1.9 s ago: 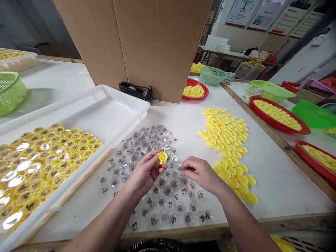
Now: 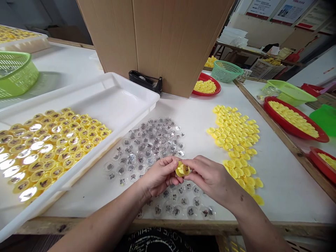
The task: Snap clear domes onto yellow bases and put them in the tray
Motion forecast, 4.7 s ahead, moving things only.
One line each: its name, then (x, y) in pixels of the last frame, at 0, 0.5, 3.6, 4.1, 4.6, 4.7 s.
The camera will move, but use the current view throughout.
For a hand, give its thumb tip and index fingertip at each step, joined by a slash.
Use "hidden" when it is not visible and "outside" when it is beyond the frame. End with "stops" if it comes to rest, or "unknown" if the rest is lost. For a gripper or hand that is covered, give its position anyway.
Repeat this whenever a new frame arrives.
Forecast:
yellow plastic base: (182, 169) (183, 170) (61, 108) hidden hidden hidden
clear printed dome: (185, 169) (186, 170) (62, 108) hidden hidden hidden
left hand: (180, 161)/(183, 165) (182, 166)/(183, 165) (66, 106)/(65, 104) (94, 109)/(101, 104) (171, 172)/(177, 164) (171, 168)/(176, 161)
right hand: (190, 173)/(178, 162) (188, 174)/(181, 168) unknown

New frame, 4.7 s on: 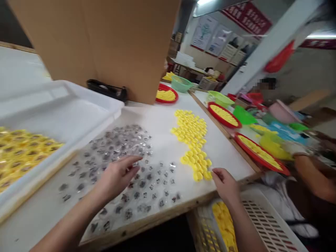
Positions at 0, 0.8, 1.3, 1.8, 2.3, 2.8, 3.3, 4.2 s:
yellow plastic base: (185, 160) (183, 174) (163, 170) (137, 157) (140, 158) (140, 159) (145, 163) (150, 167)
left hand: (138, 167)/(143, 160) (141, 175)/(145, 170) (150, 165)/(154, 160) (135, 153)/(139, 150) (136, 157)/(142, 152) (136, 157)/(142, 154) (141, 158)/(147, 156) (149, 165)/(150, 162)
right hand: (213, 172)/(213, 171) (183, 181)/(184, 170) (163, 175)/(166, 170) (156, 179)/(156, 175) (156, 174)/(154, 172) (158, 172)/(152, 170) (160, 162)/(153, 161) (154, 169)/(148, 164)

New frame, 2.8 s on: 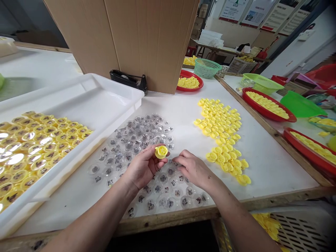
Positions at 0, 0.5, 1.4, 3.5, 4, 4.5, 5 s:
yellow plastic base: (161, 151) (166, 156) (172, 161) (98, 125) hidden hidden hidden
clear printed dome: (176, 163) (182, 160) (175, 160) (96, 123) hidden hidden hidden
yellow plastic base: (244, 180) (244, 180) (244, 180) (244, 180) (244, 180) (244, 184) (176, 163)
left hand: (157, 149)/(163, 146) (162, 150)/(169, 148) (171, 159)/(172, 155) (99, 124)/(99, 120) unknown
right hand: (180, 167)/(173, 164) (184, 156)/(175, 154) (177, 165)/(171, 158) unknown

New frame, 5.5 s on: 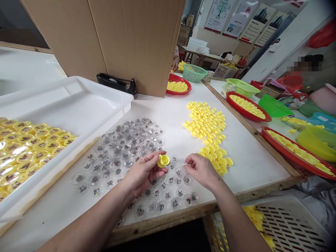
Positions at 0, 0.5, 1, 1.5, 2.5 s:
clear printed dome: (186, 165) (184, 164) (186, 163) (170, 164) (169, 169)
left hand: (159, 157)/(165, 153) (159, 158)/(164, 153) (161, 160)/(166, 155) (167, 164)/(169, 159) (174, 172)/(171, 161)
right hand: (186, 165)/(186, 164) (187, 169)/(181, 164) (186, 164)/(186, 161) (173, 164)/(170, 159) (171, 171)/(168, 166)

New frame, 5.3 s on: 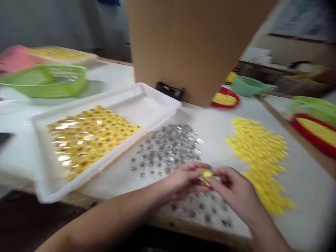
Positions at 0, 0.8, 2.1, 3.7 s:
yellow plastic base: (207, 177) (193, 160) (206, 177) (208, 180)
left hand: (209, 173)/(213, 171) (190, 161)/(196, 156) (209, 173)/(207, 172) unknown

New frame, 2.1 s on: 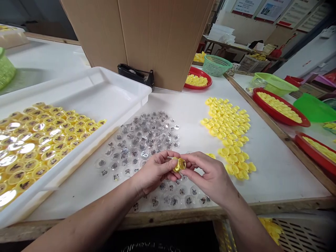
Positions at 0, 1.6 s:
right hand: (185, 168)/(180, 159) (180, 176)/(177, 169)

